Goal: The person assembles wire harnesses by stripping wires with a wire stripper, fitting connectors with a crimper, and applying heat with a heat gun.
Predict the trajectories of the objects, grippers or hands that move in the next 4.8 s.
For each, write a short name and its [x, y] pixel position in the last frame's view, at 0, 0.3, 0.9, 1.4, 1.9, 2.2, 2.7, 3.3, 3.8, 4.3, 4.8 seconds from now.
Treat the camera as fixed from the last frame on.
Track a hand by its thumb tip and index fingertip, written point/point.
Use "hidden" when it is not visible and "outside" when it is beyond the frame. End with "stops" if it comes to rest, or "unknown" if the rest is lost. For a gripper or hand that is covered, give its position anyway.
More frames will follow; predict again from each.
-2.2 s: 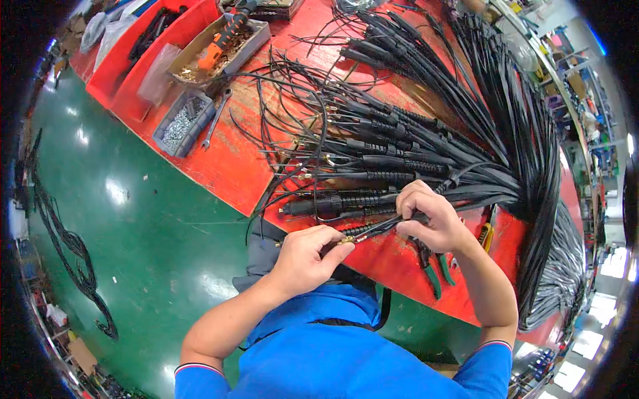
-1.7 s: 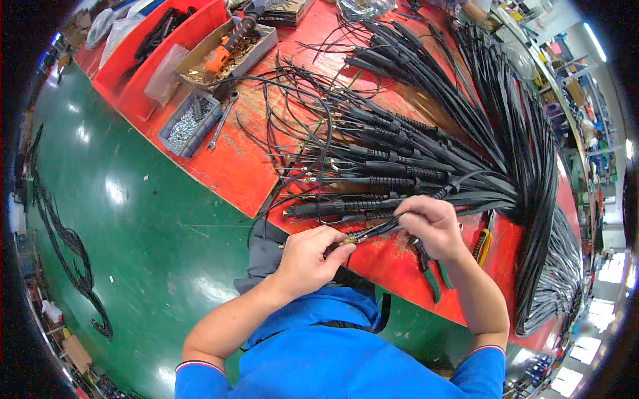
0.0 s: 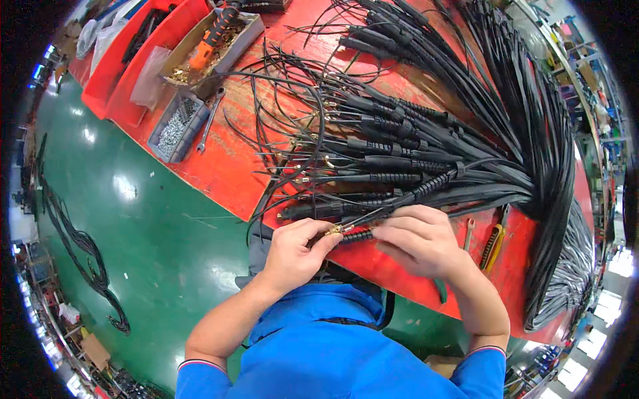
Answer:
black cable with brass fitting and ribbed boot: [394, 204] [423, 191] [395, 213] [374, 220] [380, 217] [398, 235] [377, 225] [368, 227] stops
black plastic tubular housing: hidden hidden hidden hidden hidden hidden hidden [136, 29] [132, 34] [276, 247] [283, 248]
left hand: [340, 239]/[337, 231] [342, 244]/[340, 236] [344, 249]/[342, 241] [345, 245]/[343, 232] [226, 177]/[228, 173] [178, 152]/[177, 147] [134, 56]/[129, 58] [134, 38]/[132, 43] [122, 63]/[127, 56] [276, 265]/[266, 237] [280, 263]/[273, 239]
right hand: [398, 239]/[395, 229] [365, 240]/[358, 222] [410, 207]/[405, 189] [379, 232]/[385, 216] [395, 201]/[384, 196] [413, 216]/[410, 207] [391, 212]/[383, 203] [385, 223]/[376, 206] [384, 221]/[377, 204] [392, 224]/[386, 214] [390, 224]/[385, 210]

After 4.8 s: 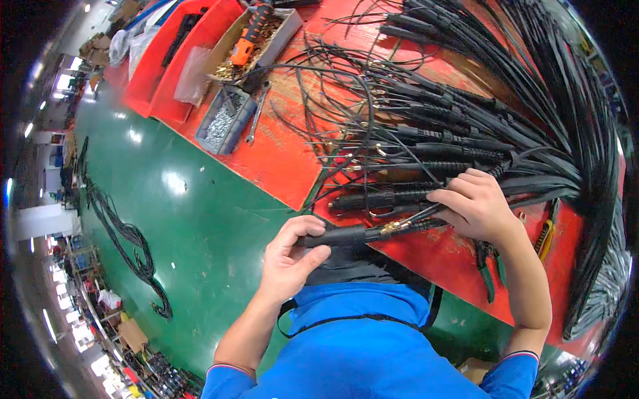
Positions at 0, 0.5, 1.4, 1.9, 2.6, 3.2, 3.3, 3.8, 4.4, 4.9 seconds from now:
black cable with brass fitting and ribbed boot: [423, 213] [425, 212] [428, 214] [431, 212] [452, 203] [457, 199] [456, 199] [463, 200] stops
black plastic tubular housing: [333, 237] [344, 238] [345, 246] [357, 244] [398, 231] [405, 227] [405, 226] [410, 226] [415, 226] [420, 224]
left hand: [330, 253]/[323, 228] [335, 258]/[331, 238] [342, 264]/[330, 237] [358, 260]/[344, 235] [396, 246]/[386, 221] [400, 244]/[391, 218] [402, 244]/[393, 216] [406, 244]/[398, 215] [410, 243]/[402, 217] [416, 241]/[409, 215]
right hand: [442, 215]/[437, 200] [450, 209]/[445, 197] [451, 211]/[446, 200] [452, 210]/[447, 199] [453, 212]/[444, 196] [459, 210]/[448, 200] [460, 211]/[449, 201] [463, 213]/[450, 201] stops

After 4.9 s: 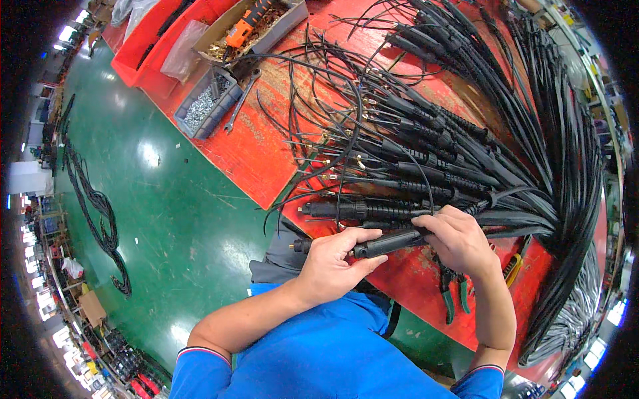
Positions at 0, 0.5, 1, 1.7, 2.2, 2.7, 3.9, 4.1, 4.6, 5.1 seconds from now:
black cable with brass fitting and ribbed boot: [435, 225] [443, 227] [447, 227] [442, 232] [441, 234] [445, 237] [453, 234] [458, 231] [469, 225] [466, 222]
black plastic tubular housing: [389, 242] [384, 244] [380, 244] [383, 250] [386, 251] [393, 257] [414, 270] [410, 273] [425, 263] [416, 261]
left hand: [383, 259]/[380, 232] [381, 259]/[376, 233] [376, 259]/[371, 234] [380, 265]/[377, 239] [384, 266]/[380, 241] [397, 252]/[403, 242] [455, 247]/[446, 261] [459, 248]/[449, 261] [449, 247]/[440, 260] [444, 244]/[438, 256]
right hand: [434, 239]/[420, 221] [437, 245]/[421, 222] [430, 243]/[426, 221] [433, 249]/[433, 236] [429, 247]/[430, 236] [422, 259]/[424, 236] [436, 206]/[430, 194] [253, 133]/[253, 120] [205, 115]/[209, 117] [193, 114]/[198, 110]

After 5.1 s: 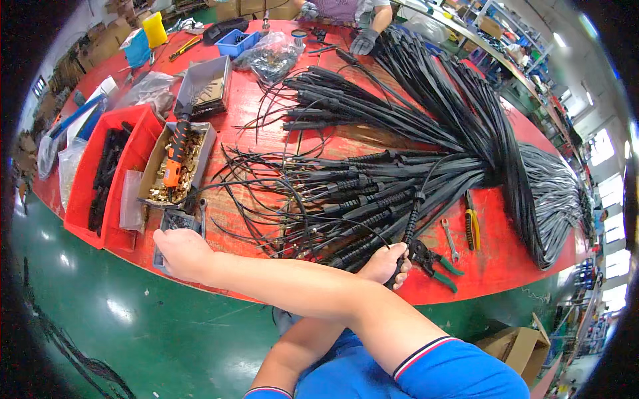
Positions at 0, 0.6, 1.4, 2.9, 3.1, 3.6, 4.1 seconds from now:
black plastic tubular housing: [396, 270] [392, 279] [399, 290] [404, 286] [404, 288] hidden hidden
orange and black electric screwdriver: [176, 155] [176, 155] [176, 155] [176, 155] [176, 155] [179, 162] [228, 109]
small silver screw: hidden [399, 283] [401, 310] hidden hidden hidden hidden
left hand: [407, 246]/[409, 256] [403, 243]/[407, 256] [404, 243]/[408, 259] [417, 240]/[422, 249] [418, 242]/[424, 243] [424, 238]/[431, 248] [424, 253]/[420, 255]
right hand: [170, 258]/[173, 252] [404, 290]/[400, 283] [406, 314]/[403, 307] [412, 237]/[407, 238] [293, 205]/[288, 200] [189, 152]/[173, 148] [252, 114]/[237, 98]

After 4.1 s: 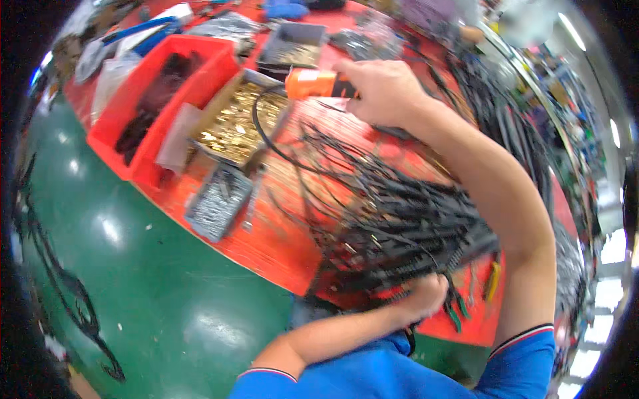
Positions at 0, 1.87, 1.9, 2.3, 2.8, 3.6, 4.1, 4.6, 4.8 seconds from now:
black cable with brass fitting and ribbed boot: [454, 259] [453, 260] [453, 260] [451, 260] [451, 259] [445, 267] [439, 265] [433, 263] [439, 259]
black plastic tubular housing: hidden [419, 320] [419, 320] [414, 322] [416, 315] [417, 294] [407, 298] [405, 288] [403, 291]
orange and black electric screwdriver: [334, 85] [495, 351] [495, 352] [487, 352] [515, 335] [336, 105] [245, 107] [256, 101] [256, 101]
small silver screw: hidden [436, 339] [436, 338] [421, 331] [410, 325] hidden hidden hidden [389, 305]
left hand: [448, 289]/[443, 289] [445, 276]/[442, 290] [445, 276]/[442, 290] [439, 277]/[437, 297] [438, 276]/[437, 289] [419, 308]/[419, 294] [408, 306]/[412, 293] [389, 294]/[398, 303] [388, 295]/[399, 297]
right hand: [359, 101]/[348, 77] [491, 356]/[504, 334] [488, 357]/[501, 336] [470, 360]/[487, 340] [502, 345]/[514, 303] [344, 137]/[345, 93] [266, 105]/[241, 94] [380, 180]/[375, 154] [456, 249]/[456, 238]

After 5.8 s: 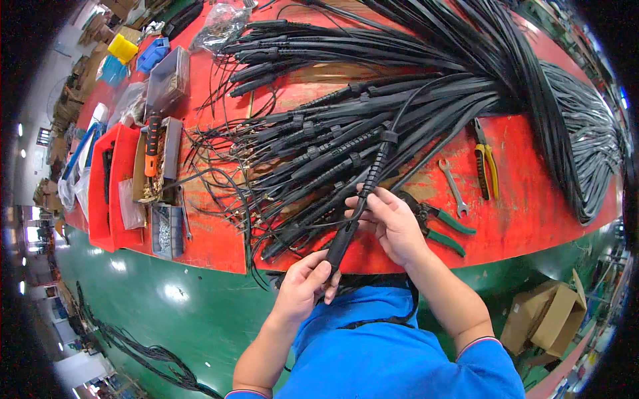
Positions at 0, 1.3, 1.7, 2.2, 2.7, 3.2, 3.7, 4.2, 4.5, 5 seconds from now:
black cable with brass fitting and ribbed boot: [374, 175] [377, 179] [378, 181] [376, 191] [371, 204] [370, 209] [369, 212] [373, 196] [371, 199] [368, 208]
black plastic tubular housing: [339, 247] [349, 254] [349, 254] [350, 258] [348, 257] [349, 258] [350, 258] [347, 256] [347, 257] [351, 249]
left hand: [329, 263]/[341, 254] [344, 271]/[351, 253] [338, 270]/[349, 257] [336, 273]/[349, 259] [337, 270]/[349, 255] [343, 272]/[352, 259] [344, 273]/[351, 255] [339, 272]/[350, 261] [340, 273]/[350, 262] [350, 264]/[358, 263]
right hand: [375, 195]/[361, 190] [361, 215]/[360, 204] [364, 213]/[361, 200] [382, 168]/[371, 174] [380, 185]/[369, 187] [382, 189]/[371, 190] [379, 198]/[367, 198] [410, 153]/[393, 158] [398, 140]/[387, 149] [375, 201]/[362, 197]

